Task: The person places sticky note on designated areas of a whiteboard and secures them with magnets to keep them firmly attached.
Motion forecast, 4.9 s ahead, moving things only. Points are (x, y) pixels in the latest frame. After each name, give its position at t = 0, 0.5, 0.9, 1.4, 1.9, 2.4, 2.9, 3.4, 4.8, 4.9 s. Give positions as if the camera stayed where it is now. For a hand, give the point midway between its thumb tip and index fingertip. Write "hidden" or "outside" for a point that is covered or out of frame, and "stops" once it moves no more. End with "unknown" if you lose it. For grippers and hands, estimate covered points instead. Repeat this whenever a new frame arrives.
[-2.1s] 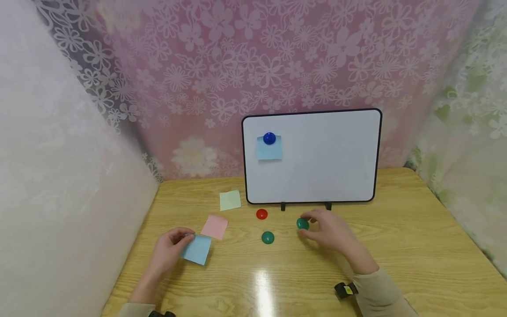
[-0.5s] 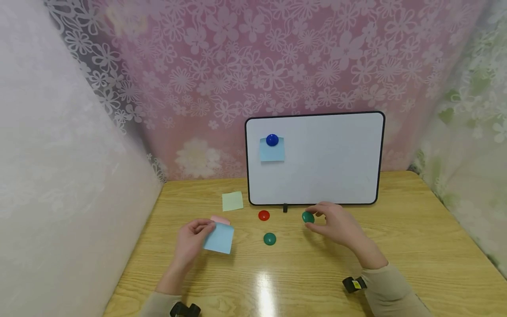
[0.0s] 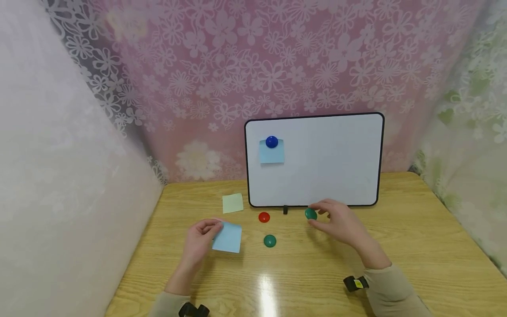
blue sticky note: (227, 238) (233, 237) (242, 233) (260, 232) (278, 231) (288, 228) (297, 228) (299, 217) (321, 207) (320, 206)
green round magnet: (311, 214) (311, 212) (314, 210) (317, 211) (319, 210) (323, 208) (325, 206) (328, 202) (340, 194) (340, 194)
left hand: (228, 223) (233, 223) (242, 220) (260, 218) (278, 215) (288, 214) (294, 216) (297, 204) (319, 194) (319, 194)
right hand: (314, 215) (313, 214) (316, 211) (319, 212) (321, 211) (325, 209) (327, 208) (332, 202) (343, 195) (343, 195)

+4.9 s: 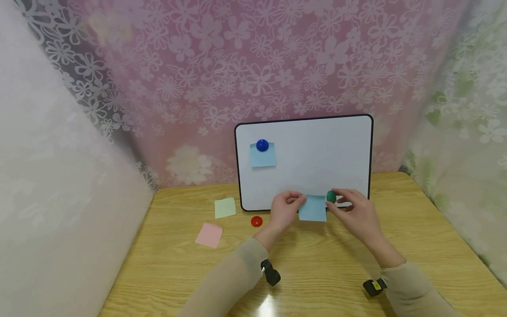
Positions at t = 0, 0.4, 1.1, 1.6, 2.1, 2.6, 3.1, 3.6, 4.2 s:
blue sticky note: (312, 209) (312, 193) (312, 171) (311, 162) (313, 158) stops
green round magnet: (331, 196) (331, 191) (331, 168) (319, 160) (317, 153) (319, 147) (317, 144) stops
left hand: (311, 196) (312, 181) (311, 160) (309, 150) (310, 147) (309, 144) stops
right hand: (335, 197) (334, 192) (334, 171) (323, 160) (322, 153) (324, 147) (322, 144) stops

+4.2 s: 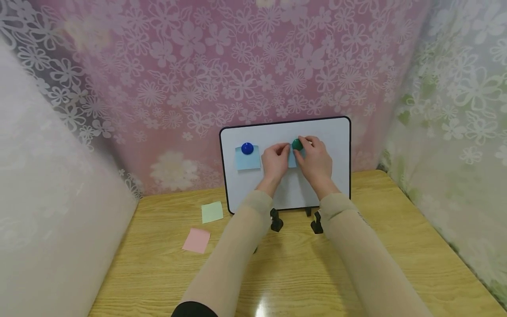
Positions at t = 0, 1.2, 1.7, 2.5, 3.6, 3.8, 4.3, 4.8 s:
left hand: (294, 145) (292, 147) (289, 151) (274, 169) (250, 231) (240, 236) (221, 239) (209, 242)
right hand: (302, 144) (302, 144) (300, 147) (296, 171) (272, 226) (270, 231) (265, 236) (259, 236)

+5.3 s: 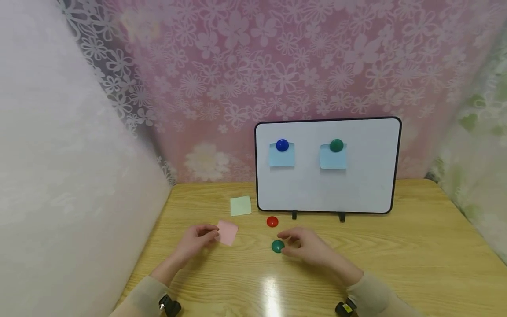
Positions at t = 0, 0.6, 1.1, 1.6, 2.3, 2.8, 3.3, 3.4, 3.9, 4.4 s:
pink sticky note: (227, 232) (227, 232) (226, 234) (231, 231) (229, 228) (224, 224) (230, 225) (231, 226) (241, 231) (252, 233)
green round magnet: (278, 246) (278, 246) (278, 247) (278, 247) (280, 246) (281, 246) (284, 237) (286, 234) (294, 227) (297, 223)
left hand: (224, 230) (225, 221) (229, 221) (228, 222) (226, 220) (222, 214) (227, 212) (228, 212) (240, 217) (249, 219)
right hand: (284, 242) (282, 244) (279, 246) (280, 248) (283, 248) (283, 247) (285, 238) (288, 236) (296, 227) (299, 222)

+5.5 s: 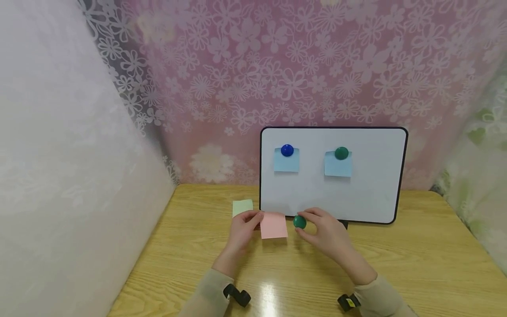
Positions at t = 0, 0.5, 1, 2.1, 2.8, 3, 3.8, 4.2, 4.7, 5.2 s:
pink sticky note: (273, 225) (282, 220) (296, 214) (324, 207) (336, 202) stops
green round magnet: (299, 222) (305, 216) (312, 209) (335, 201) (341, 196) (341, 194) (340, 192) stops
left hand: (269, 212) (278, 208) (293, 202) (321, 193) (336, 190) stops
right hand: (302, 222) (309, 216) (315, 210) (338, 200) (345, 196) (346, 195) (344, 193) stops

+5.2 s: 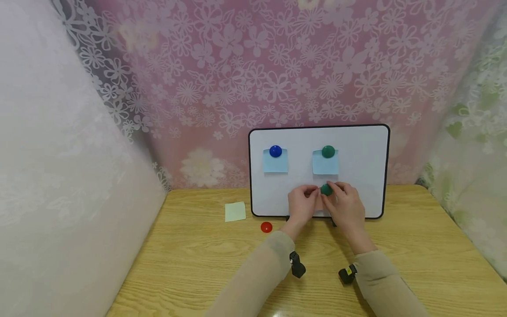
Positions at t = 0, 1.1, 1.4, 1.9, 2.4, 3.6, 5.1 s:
left hand: (324, 188) (323, 189) (322, 191) (318, 196) (315, 201) (300, 215) (259, 220)
right hand: (330, 189) (331, 189) (331, 190) (327, 194) (327, 197) (316, 203) (283, 221)

